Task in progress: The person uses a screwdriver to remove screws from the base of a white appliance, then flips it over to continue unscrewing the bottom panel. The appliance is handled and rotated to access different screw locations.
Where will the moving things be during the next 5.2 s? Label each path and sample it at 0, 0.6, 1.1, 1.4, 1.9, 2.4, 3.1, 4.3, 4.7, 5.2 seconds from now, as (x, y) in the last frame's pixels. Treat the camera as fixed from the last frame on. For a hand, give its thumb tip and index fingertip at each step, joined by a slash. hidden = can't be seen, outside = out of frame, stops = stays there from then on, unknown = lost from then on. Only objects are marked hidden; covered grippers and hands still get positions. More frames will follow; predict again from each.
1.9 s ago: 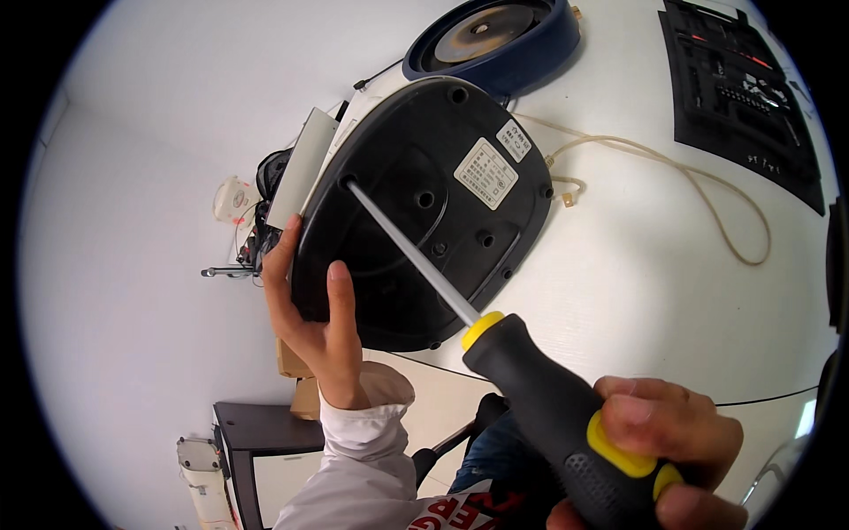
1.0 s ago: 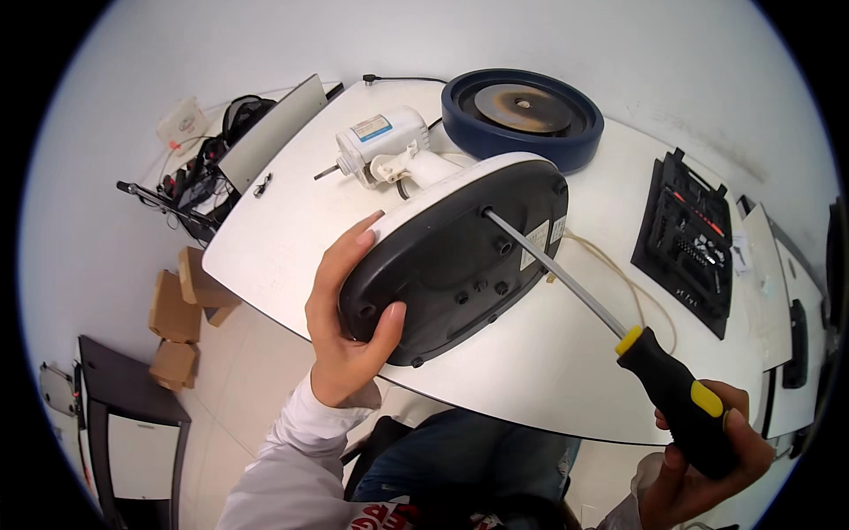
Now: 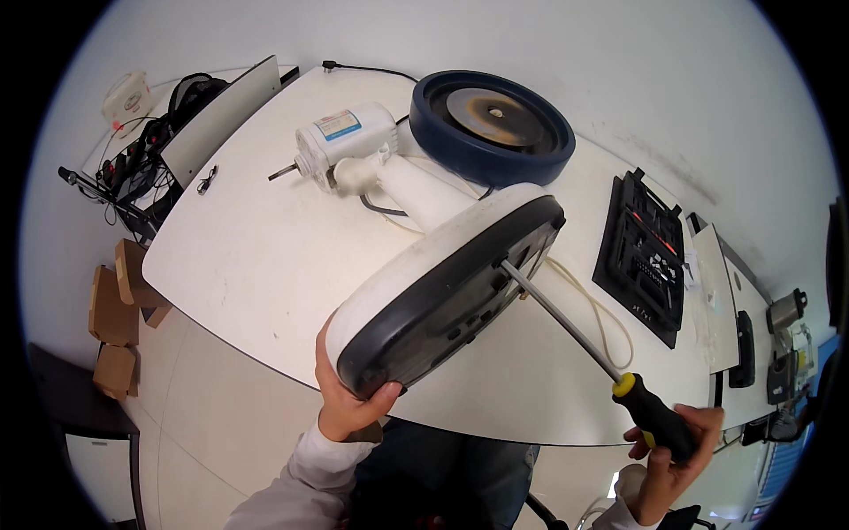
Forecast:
black and yellow screwdriver: (624, 386) (614, 387) (601, 384) (629, 389) (632, 392) (628, 388) stops
right hand: (659, 448)/(682, 408) (635, 441)/(683, 405) (619, 447)/(642, 405) (649, 451)/(675, 413) (653, 454)/(676, 417) (641, 446)/(676, 412) (629, 445)/(683, 413) (635, 450)/(668, 409) (635, 442)/(665, 395) (640, 449)/(677, 405)

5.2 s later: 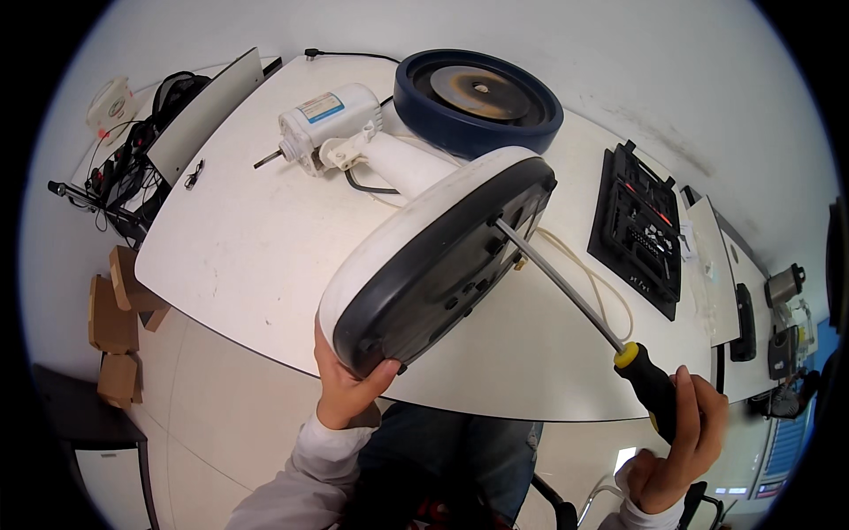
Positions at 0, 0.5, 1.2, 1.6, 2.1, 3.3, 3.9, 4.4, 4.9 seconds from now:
black and yellow screwdriver: (626, 355) (618, 363) (618, 363) (614, 357) (626, 337) (622, 345) (629, 339) stops
left hand: (392, 365)/(337, 289) (379, 394)/(267, 329) (648, 438)/(651, 378) (658, 429)/(656, 368) (658, 416)/(651, 351) (653, 401)/(654, 352) (657, 391)/(655, 333) (648, 389)/(649, 335) (647, 384)/(646, 328)
right hand: (647, 422)/(683, 374) (636, 435)/(660, 432) (671, 459)/(722, 406) (662, 433)/(703, 429) (671, 417)/(711, 388) (637, 431)/(689, 410) (662, 418)/(707, 388) (654, 414)/(700, 396) (665, 410)/(690, 391)

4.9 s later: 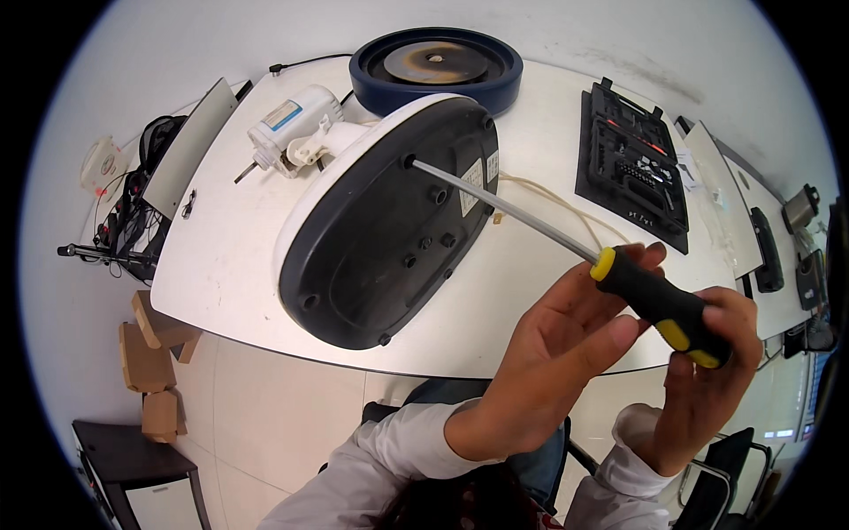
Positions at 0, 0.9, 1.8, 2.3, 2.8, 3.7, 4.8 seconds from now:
black and yellow screwdriver: (604, 264) (594, 283) (590, 298) (598, 295) (582, 317) (580, 343) (580, 320)
left hand: (632, 314)/(630, 252) (622, 316)/(615, 251) (599, 329)/(599, 242) (585, 327)/(593, 243) (543, 323)/(580, 270) (404, 192)/(438, 159) (405, 185)/(427, 158)
right hand: (673, 349)/(701, 321) (627, 387)/(713, 318) (620, 410)/(740, 381) (674, 436)/(731, 332) (618, 459)/(735, 376) (636, 427)/(761, 370) (634, 390)/(728, 348)

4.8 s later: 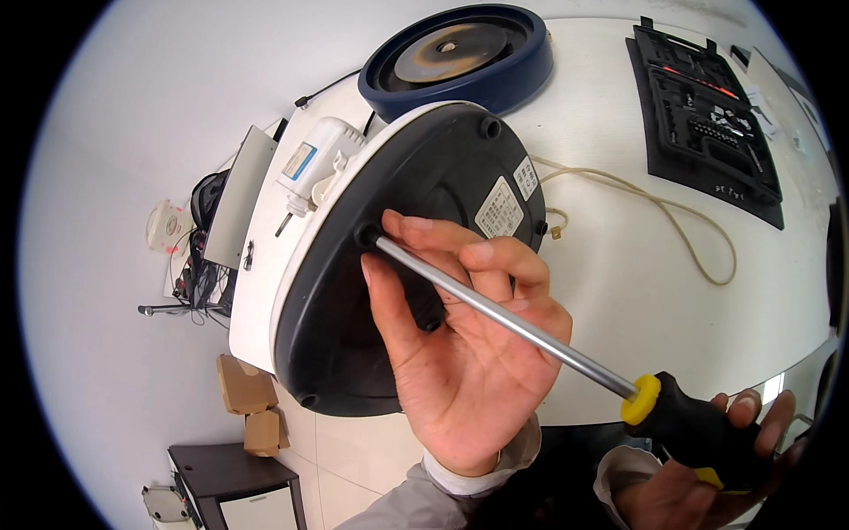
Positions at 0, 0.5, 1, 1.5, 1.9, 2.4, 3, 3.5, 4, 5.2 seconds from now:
black and yellow screwdriver: (639, 399) (641, 403) (637, 404) (663, 402) (665, 405) (764, 403) (790, 366) (767, 364) (763, 363) (759, 365)
small metal screw: hidden hidden hidden (375, 235) (380, 252) (595, 314) hidden hidden hidden hidden
left hand: (372, 268)/(385, 229) (373, 269)/(386, 229) (376, 269)/(387, 226) (379, 264)/(387, 232) (375, 266)/(380, 241) (575, 325)/(600, 309) (696, 269)/(686, 247) (659, 163)/(660, 154) (647, 161)/(642, 156) (652, 167)/(647, 165)

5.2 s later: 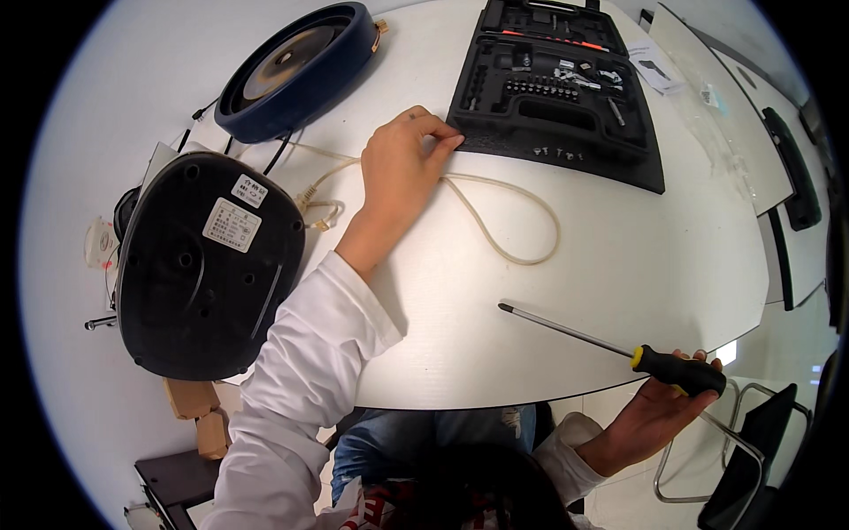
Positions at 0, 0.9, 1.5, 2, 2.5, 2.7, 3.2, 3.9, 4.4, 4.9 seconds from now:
white table fan with black base panel: (206, 265) (206, 265) (206, 265) (206, 265) (214, 258) (211, 257) (212, 258) (219, 246) stops
black and yellow screwdriver: (637, 356) (638, 356) (651, 349) (517, 336) (420, 301) (426, 285) (377, 288) (334, 261) (373, 266) (335, 258)
left hand: (453, 141)/(450, 139) (449, 143)/(451, 141) (439, 152)/(440, 132) (143, 322)/(110, 297) (162, 304)/(122, 270) (160, 308)/(121, 275) (159, 307)/(120, 279) (166, 305)/(129, 270) stops
right hand: (710, 402)/(713, 362) (711, 400)/(713, 361) (713, 392)/(712, 351) (601, 406)/(613, 350) (494, 409)/(541, 349) (487, 397)/(540, 343) (453, 403)/(504, 345) (353, 498)/(501, 388) (372, 517)/(506, 395) (303, 482)/(500, 392)

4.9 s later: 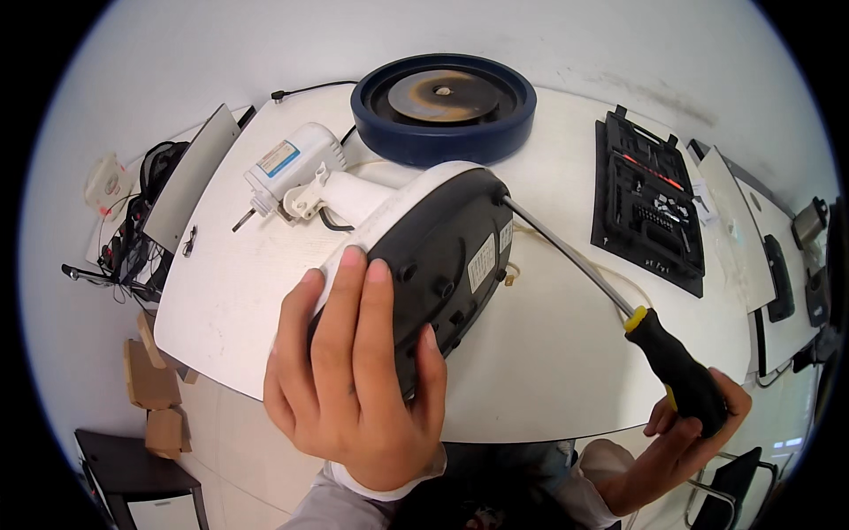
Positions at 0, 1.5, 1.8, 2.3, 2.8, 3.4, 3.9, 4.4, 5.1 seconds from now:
black and yellow screwdriver: (635, 318) (630, 314) (623, 319) (600, 323) (601, 305) (613, 320) (631, 305) (634, 301) (613, 313)
right hand: (704, 413)/(715, 372) (695, 410)/(729, 353) (699, 417)/(718, 364) (662, 408)/(689, 367) (674, 379)/(678, 344) (637, 403)/(701, 390) (695, 384)/(712, 358) (721, 388)/(737, 337) (645, 395)/(668, 398)

